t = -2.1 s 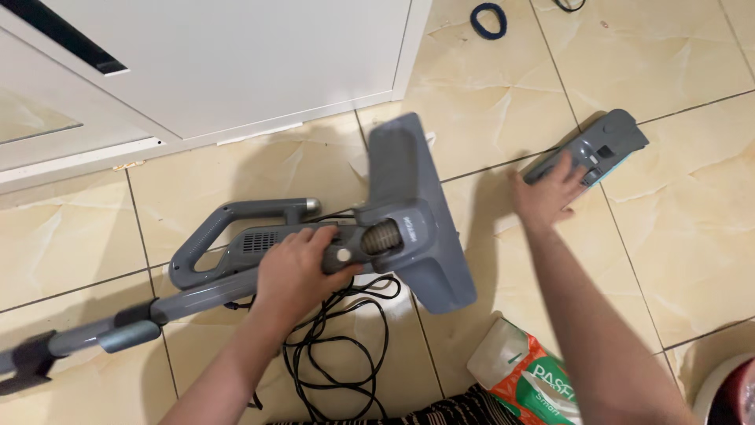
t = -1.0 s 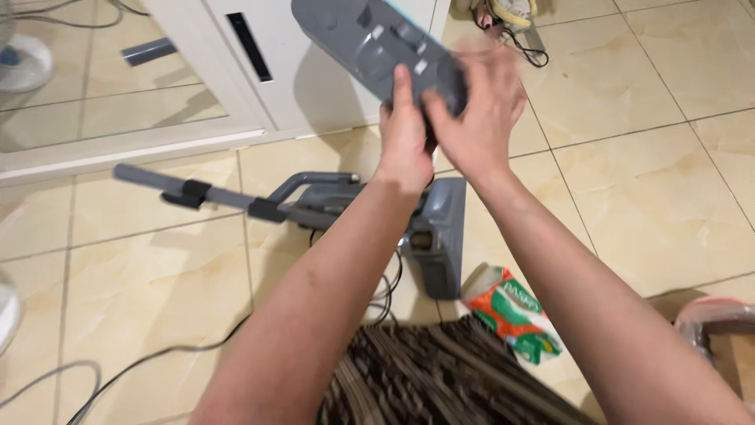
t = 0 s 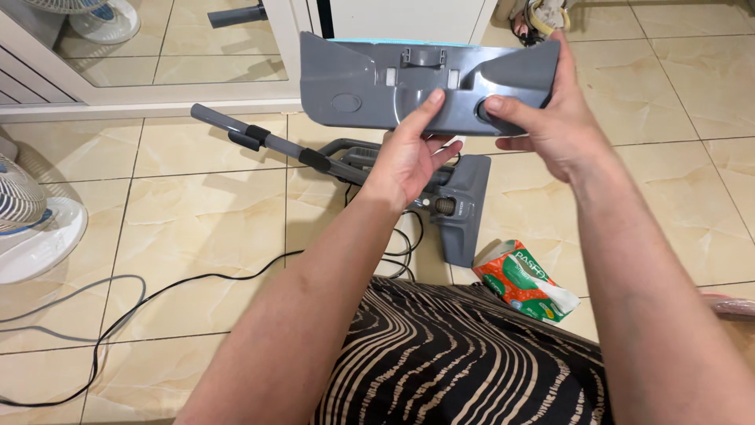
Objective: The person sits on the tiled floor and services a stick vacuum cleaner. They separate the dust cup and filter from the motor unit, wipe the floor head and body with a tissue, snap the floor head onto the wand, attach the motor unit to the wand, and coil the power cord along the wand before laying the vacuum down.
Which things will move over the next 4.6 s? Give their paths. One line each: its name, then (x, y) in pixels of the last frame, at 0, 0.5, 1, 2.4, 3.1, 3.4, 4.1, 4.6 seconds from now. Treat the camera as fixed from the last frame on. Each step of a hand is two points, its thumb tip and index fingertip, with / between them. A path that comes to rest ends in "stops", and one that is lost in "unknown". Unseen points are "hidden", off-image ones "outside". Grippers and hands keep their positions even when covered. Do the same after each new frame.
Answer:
grey mop attachment with blue pad: (427, 85) (427, 82) (418, 79) (454, 110) (449, 143) (437, 138) (408, 118) (414, 125)
white tissue: (552, 293) (552, 293) (552, 293) (475, 103) (489, 152) (468, 138) (436, 117) (444, 137)
left hand: (435, 93)/(448, 102) (427, 106)/(432, 101) (385, 69)/(406, 67) (437, 29)/(439, 83) (412, 74)/(428, 117) (400, 68)/(418, 106) (366, 60)/(384, 102) (375, 62)/(387, 104)
right hand: (495, 107)/(562, 34) (499, 125)/(534, 66) (502, 128)/(507, 105) (469, 81)/(518, 26) (515, 81)/(504, 95) (460, 119)/(474, 93) (441, 160)/(428, 159) (448, 149)/(449, 130)

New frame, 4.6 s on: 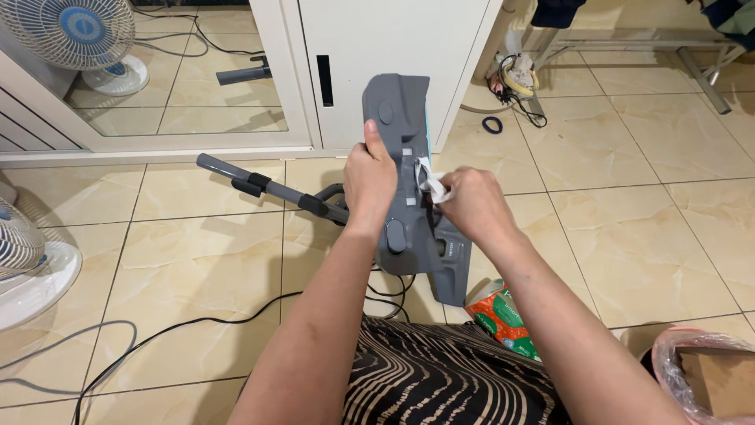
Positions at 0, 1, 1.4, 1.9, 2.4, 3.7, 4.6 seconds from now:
grey mop attachment with blue pad: (406, 175) (404, 143) (416, 141) (432, 230) (450, 202) (448, 142) (371, 134)
white tissue: (433, 185) (433, 168) (440, 165) (471, 89) (515, 85) (471, 93) (473, 143)
left hand: (372, 121)/(381, 156) (379, 117)/(381, 141) (399, 126)/(389, 149) (411, 138)/(426, 157) (424, 143)/(428, 167) (460, 166)/(434, 133) (311, 109)/(330, 116)
right hand: (437, 196)/(438, 179) (437, 182)/(445, 164) (448, 166)/(448, 158) (425, 132)/(416, 98) (516, 79)/(495, 90) (477, 95)/(458, 92) (478, 147)/(471, 129)

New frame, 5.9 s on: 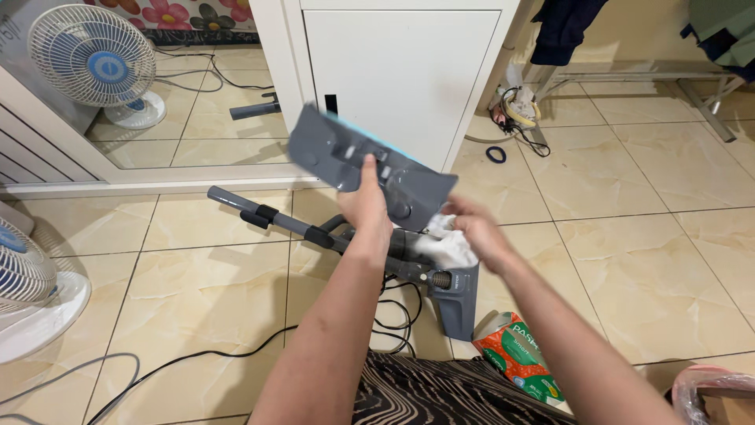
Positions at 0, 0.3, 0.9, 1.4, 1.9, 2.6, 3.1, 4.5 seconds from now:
grey mop attachment with blue pad: (372, 165) (368, 147) (385, 168) (371, 162) (364, 156) (409, 165) (447, 204) (468, 225)
grey vacuum wand with floor head: (342, 246) (342, 246) (342, 246) (342, 246) (342, 246) (342, 246) (342, 246) (349, 139)
white tissue: (446, 244) (416, 265) (465, 244) (482, 207) (461, 224) (462, 231) (502, 183) hidden
left hand: (369, 153)/(359, 161) (359, 156)/(341, 164) (393, 178)/(373, 180) (394, 184)/(372, 178) (370, 174)/(355, 171) (411, 171)/(311, 175) (434, 144)/(437, 156) (350, 116)/(351, 131)
right hand: (454, 224)/(441, 202) (412, 223)/(410, 214) (460, 210)/(456, 190) (487, 167)/(503, 158) (466, 184)/(462, 169) (456, 190)/(474, 170) (516, 138)/(480, 134) (476, 215)/(466, 221)

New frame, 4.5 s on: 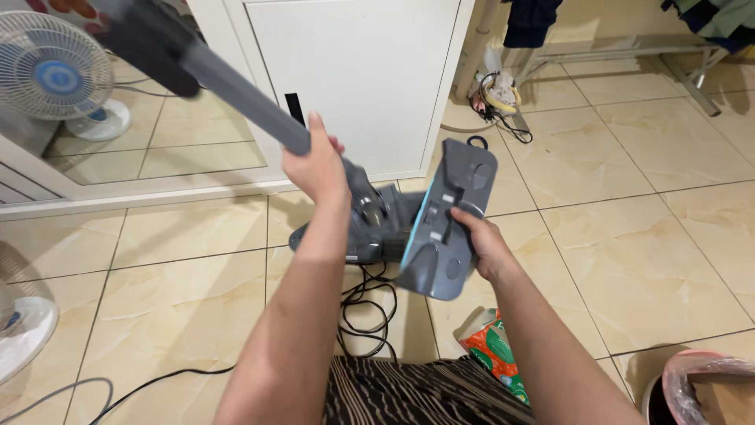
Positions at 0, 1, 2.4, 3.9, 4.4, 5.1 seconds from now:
grey mop attachment with blue pad: (448, 220) (429, 220) (468, 263) (451, 210) (468, 205) (470, 214)
grey vacuum wand with floor head: (301, 142) (244, 136) (438, 138) (490, 160) (513, 168) (512, 172)
left hand: (311, 114)/(315, 130) (180, 96)/(209, 114) (473, 107)/(462, 128) (370, 187)/(379, 192) (383, 169)/(393, 179) (376, 176)/(393, 183)
right hand: (455, 209)/(447, 215) (436, 223)/(439, 205) (434, 218)/(422, 208) (442, 188)/(454, 135) (461, 186)/(470, 123) (457, 218)/(467, 126)

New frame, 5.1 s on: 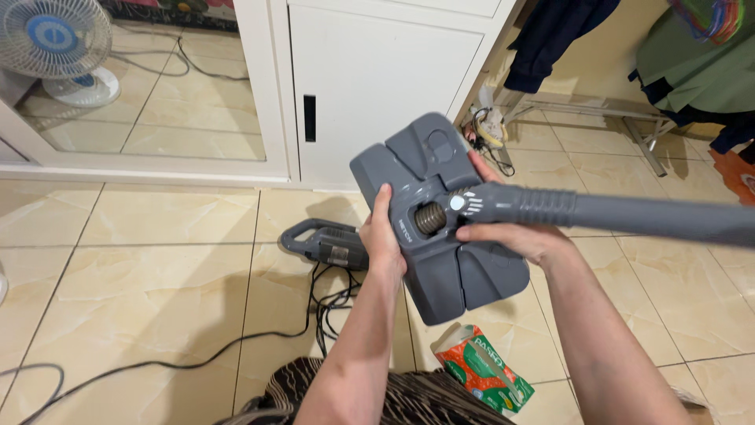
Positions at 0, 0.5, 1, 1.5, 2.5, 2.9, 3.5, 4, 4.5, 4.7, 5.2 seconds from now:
grey mop attachment with blue pad: (472, 236) (469, 195) (487, 197) (483, 251) (473, 222) (446, 218) (401, 224) (405, 239) (405, 239) (405, 239) (415, 280)
grey vacuum wand with floor head: (507, 203) (519, 212) (533, 208) (511, 226) (521, 247) (485, 248) (443, 276) (445, 267) (447, 261) (449, 270) (439, 276)
grey vacuum motor unit with dust cup and cord: (337, 248) (337, 248) (337, 248) (337, 248) (350, 252) (293, 253) (268, 255) stops
left hand: (383, 189)/(394, 198) (396, 180)/(400, 188) (472, 167)/(436, 96) (406, 190)/(381, 189) (407, 259)/(401, 265) (349, 303)/(328, 296) (403, 310)/(387, 267) (403, 311)/(389, 269) (435, 304)/(413, 260) (435, 287)/(425, 272) (432, 288)/(424, 273)
right hand: (459, 239)/(474, 157) (463, 236)/(489, 149) (476, 229)/(493, 133) (464, 258)/(458, 181) (491, 273)/(498, 252) (451, 271)/(461, 262) (397, 290)/(411, 270) (483, 267)/(481, 261) (463, 244)/(466, 232) (454, 267)/(450, 254) (419, 306)/(420, 295)

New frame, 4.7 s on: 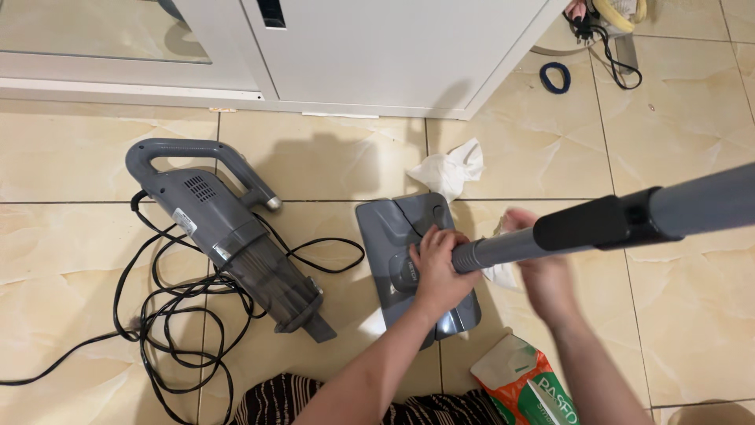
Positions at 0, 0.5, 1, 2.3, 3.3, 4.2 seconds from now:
grey mop attachment with blue pad: (454, 277) (455, 267) (454, 260) (449, 257) (446, 265) (446, 265)
grey vacuum wand with floor head: (507, 248) (490, 256) (503, 254) (488, 248) (520, 244) (497, 230)
left hand: (482, 270)/(469, 245) (477, 273)/(467, 249) (485, 265)/(479, 244) (470, 267)/(469, 240) (424, 278)/(419, 230) (431, 272)/(427, 233)
right hand: (517, 244)/(511, 221) (453, 271)/(454, 254) (461, 262)/(462, 247) (453, 290)/(457, 260) (737, 261)/(748, 229) (566, 216)/(574, 209)

